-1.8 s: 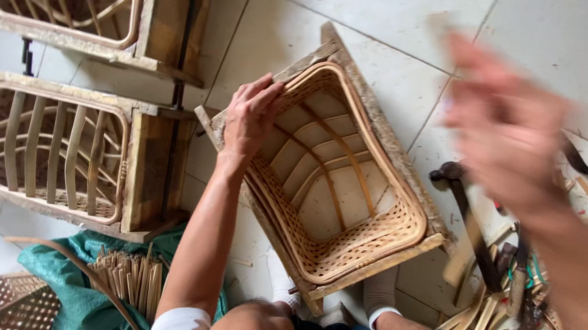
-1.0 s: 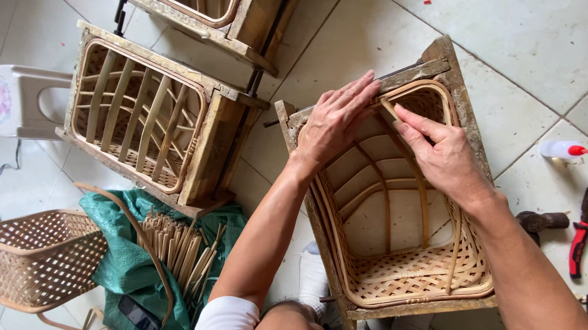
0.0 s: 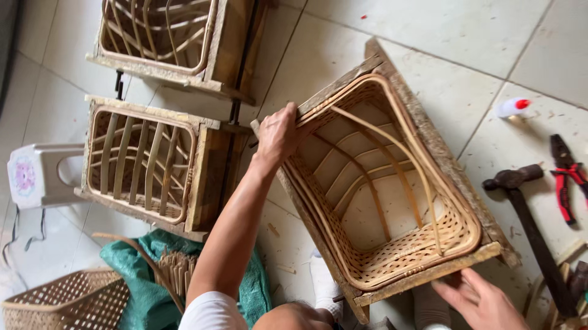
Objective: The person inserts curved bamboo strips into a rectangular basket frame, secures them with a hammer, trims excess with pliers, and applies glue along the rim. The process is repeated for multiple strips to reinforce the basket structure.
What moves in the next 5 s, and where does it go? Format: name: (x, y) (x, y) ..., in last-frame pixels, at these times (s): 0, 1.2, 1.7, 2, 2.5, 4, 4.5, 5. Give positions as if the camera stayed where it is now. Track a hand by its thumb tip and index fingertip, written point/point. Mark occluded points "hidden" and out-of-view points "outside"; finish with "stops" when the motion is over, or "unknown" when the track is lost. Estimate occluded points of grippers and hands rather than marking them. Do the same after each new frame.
woven basket in wooden frame: (381, 183) (360, 187) (353, 187) (349, 187) (329, 187) (331, 177) (344, 176) (347, 173)
ball-peen hammer: (531, 225) hidden (300, 220) (312, 203) (259, 139) (280, 213) (253, 207) (252, 212)
left hand: (316, 121)/(294, 112) (282, 200)/(261, 197) (279, 202)/(261, 194) (281, 196)/(252, 174) (279, 177)/(236, 152) (234, 188)/(250, 183) (233, 195)/(248, 189) (227, 198)/(244, 191)

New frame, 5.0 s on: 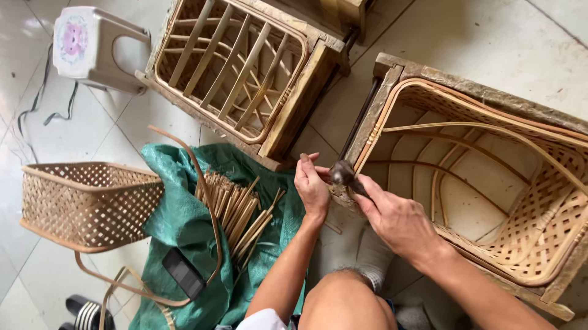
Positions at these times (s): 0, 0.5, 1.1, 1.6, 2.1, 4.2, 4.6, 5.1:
woven basket in wooden frame: (478, 179) (469, 180) (482, 188) (490, 183) (520, 194) (520, 194) (520, 194) (436, 162)
ball-peen hammer: (358, 187) (578, 276) outside outside hidden (547, 311) stops
left hand: (304, 161)/(318, 158) (416, 251)/(426, 205) (433, 265)/(444, 236) (445, 264)/(457, 238) (357, 222)/(355, 232) unknown
right hand: (360, 206)/(362, 179) (573, 301)/(565, 268) outside outside (571, 312)/(585, 293) outside outside outside

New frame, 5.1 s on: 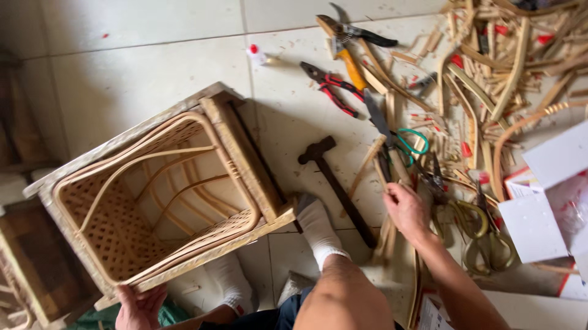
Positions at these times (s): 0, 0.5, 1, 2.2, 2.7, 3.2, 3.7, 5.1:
woven basket in wooden frame: (158, 197) (188, 187) (162, 197) (178, 194) (161, 198) (158, 197) (142, 206) (160, 205)
wide curved bamboo strip: hidden (464, 104) (426, 136) (235, 125) (130, 203) (139, 196) (153, 189) (150, 188)
left hand: (118, 287)/(145, 283) (108, 297)/(116, 300) (123, 273)/(110, 284) (98, 267)/(79, 269) (79, 277)/(50, 277) (80, 277)/(49, 278) (76, 287)/(33, 281) (112, 264)/(97, 264)
right hand: (384, 194)/(390, 186) (442, 148)/(449, 120) (419, 200)/(421, 191) (61, 168)/(20, 166) (16, 265)/(4, 258) (37, 265)/(29, 260) (62, 271)/(61, 264) (417, 209)/(427, 211)

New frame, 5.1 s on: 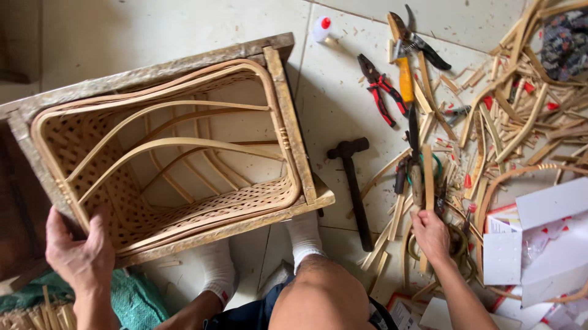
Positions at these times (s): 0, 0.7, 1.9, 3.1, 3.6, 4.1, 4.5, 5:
woven basket in wooden frame: (165, 156) (175, 150) (141, 167) (148, 166) (187, 163) (189, 155) (194, 155) (189, 153)
curved bamboo strip: (428, 197) (259, 159) (187, 151) (194, 147) stops
left hand: (95, 214)/(73, 209) (84, 230)/(41, 232) (68, 243)/(27, 231) (108, 138)/(17, 91) (173, 106)/(137, 60) (146, 104)/(120, 71) (146, 105)/(121, 71) (158, 94)/(119, 69)
right hand: (412, 216)/(418, 219) (103, 177)/(33, 157) (76, 228)/(68, 215) (168, 167)/(147, 140) (197, 97)/(166, 54) (199, 87)/(158, 42) (192, 86)/(193, 73) (168, 85)/(153, 45)

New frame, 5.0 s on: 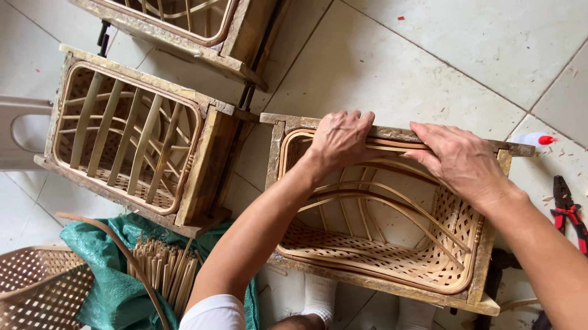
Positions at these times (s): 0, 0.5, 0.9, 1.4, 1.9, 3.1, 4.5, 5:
woven basket in wooden frame: (379, 209) (374, 207) (373, 210) (358, 208) (354, 207) (362, 210) (359, 207) (353, 199)
ball-peen hammer: (496, 280) (496, 280) (496, 280) (478, 298) (537, 267) (322, 147) (498, 271) outside
left hand: (380, 153)/(361, 123) (392, 149)/(370, 124) (393, 144)/(377, 129) (396, 144)/(374, 137) (401, 151)/(377, 137) (390, 135)/(395, 136) (384, 217)/(384, 166) (337, 276)/(339, 264)
right hand: (407, 156)/(412, 124) (403, 152)/(404, 127) (513, 197)/(542, 168) (473, 288)/(493, 278) (528, 259)/(520, 255) (328, 159)/(321, 128) (484, 276)/(480, 266) outside/(495, 326)

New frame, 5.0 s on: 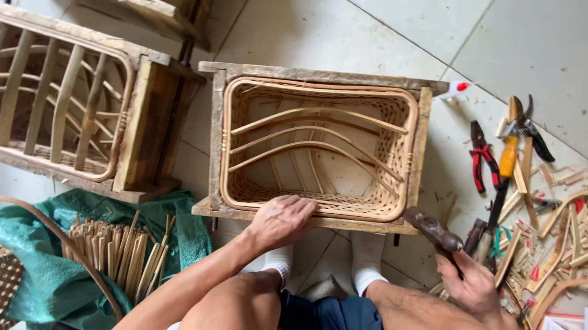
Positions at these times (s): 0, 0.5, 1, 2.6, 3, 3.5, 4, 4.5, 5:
woven basket in wooden frame: (317, 149) (327, 150) (329, 149) (331, 149) (323, 145) (325, 144) stops
ball-peen hammer: (447, 249) (475, 245) (439, 254) (409, 256) stops
red-and-black pliers: (482, 154) (482, 154) (482, 154) (474, 159) (490, 176) (422, 188) (406, 183) (401, 182) (411, 188)
left hand: (307, 224)/(308, 212) (337, 232)/(331, 207) (360, 218)/(357, 213) (394, 218)/(395, 209) (380, 224)/(381, 218) (386, 225)/(383, 218) (389, 227)/(385, 222) (385, 220)/(385, 217) (382, 218)/(381, 217)
right hand: (439, 260)/(445, 247) (462, 250)/(462, 236) (443, 265)/(447, 247) (466, 172)/(496, 169) (496, 205)/(494, 210) (486, 203)/(459, 176) (476, 198)/(443, 170) (473, 196)/(443, 167) (477, 206)/(477, 182)

